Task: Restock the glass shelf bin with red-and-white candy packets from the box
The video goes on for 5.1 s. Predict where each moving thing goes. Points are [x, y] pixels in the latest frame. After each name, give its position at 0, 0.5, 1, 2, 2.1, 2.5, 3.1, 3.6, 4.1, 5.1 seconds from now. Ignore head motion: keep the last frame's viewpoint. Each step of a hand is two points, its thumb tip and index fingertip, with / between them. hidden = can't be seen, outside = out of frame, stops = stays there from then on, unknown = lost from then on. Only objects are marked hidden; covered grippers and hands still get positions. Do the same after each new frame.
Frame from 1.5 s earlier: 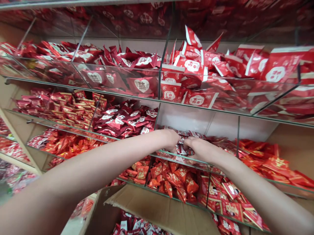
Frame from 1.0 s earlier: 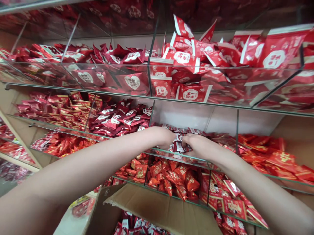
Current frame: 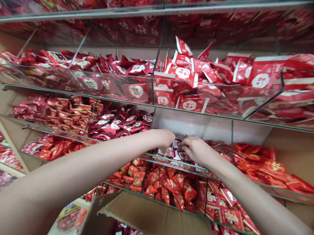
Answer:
left hand: [164, 157]/[168, 146] [161, 160]/[164, 149] [164, 158]/[168, 147] [167, 158]/[166, 150] [165, 157]/[166, 150] [159, 160]/[165, 151] [158, 157]/[164, 152] [158, 156]/[165, 150] [157, 155]/[162, 150] [159, 154]/[165, 152]
right hand: [183, 147]/[180, 148] [180, 158]/[180, 155] [181, 160]/[182, 157] [181, 161]/[183, 157] [181, 161]/[183, 156] [182, 162]/[180, 153] [183, 162]/[181, 155] [182, 161]/[182, 156] [196, 135]/[192, 134] [193, 150]/[192, 152]

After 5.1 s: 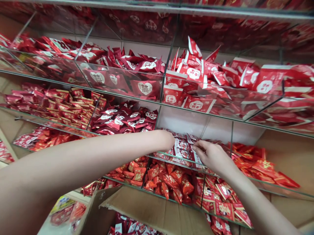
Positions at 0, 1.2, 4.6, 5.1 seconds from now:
left hand: [162, 150]/[167, 148] [171, 137]/[172, 135] unknown
right hand: [195, 147]/[193, 149] [171, 153]/[168, 147] [159, 154]/[159, 141] [160, 153]/[159, 145]

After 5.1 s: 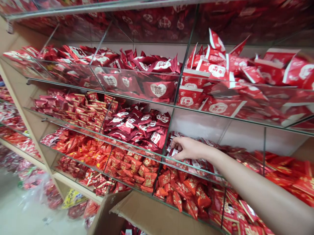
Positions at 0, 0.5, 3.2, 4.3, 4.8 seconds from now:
red-and-white candy packets: hidden hidden outside [193, 210] outside
right hand: [173, 159]/[172, 150] [170, 153]/[173, 148] outside [211, 218]/[208, 210] outside/[195, 221]

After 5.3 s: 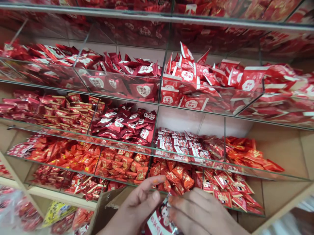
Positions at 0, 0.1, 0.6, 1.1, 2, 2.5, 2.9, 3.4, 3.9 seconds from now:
red-and-white candy packets: [162, 221] [173, 180] [163, 129] [164, 128] hidden hidden hidden hidden hidden
red-and-white candy packet: hidden hidden hidden hidden hidden hidden [189, 135] [184, 126] [151, 182]
left hand: [158, 197]/[163, 181] [150, 188]/[155, 178] [133, 187]/[134, 186] [134, 191]/[134, 188] [135, 196]/[135, 198] [135, 197]/[136, 200] [134, 197]/[135, 201] [139, 191]/[142, 182] [152, 183]/[151, 169]
right hand: [182, 220]/[169, 212] [187, 179]/[177, 171] [168, 128]/[167, 129] [166, 132]/[166, 124] [188, 136]/[191, 130] [189, 136]/[191, 132] [190, 137]/[190, 134] [189, 135]/[184, 133] [171, 182]/[170, 183]

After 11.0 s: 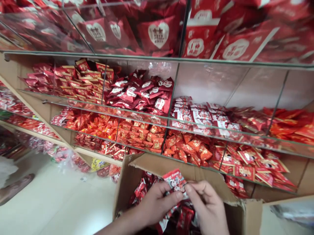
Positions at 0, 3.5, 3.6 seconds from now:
red-and-white candy packet: [167, 219] hidden [150, 185]
right hand: [186, 187]/[186, 190] [198, 97]/[198, 93] [197, 100]/[194, 97]

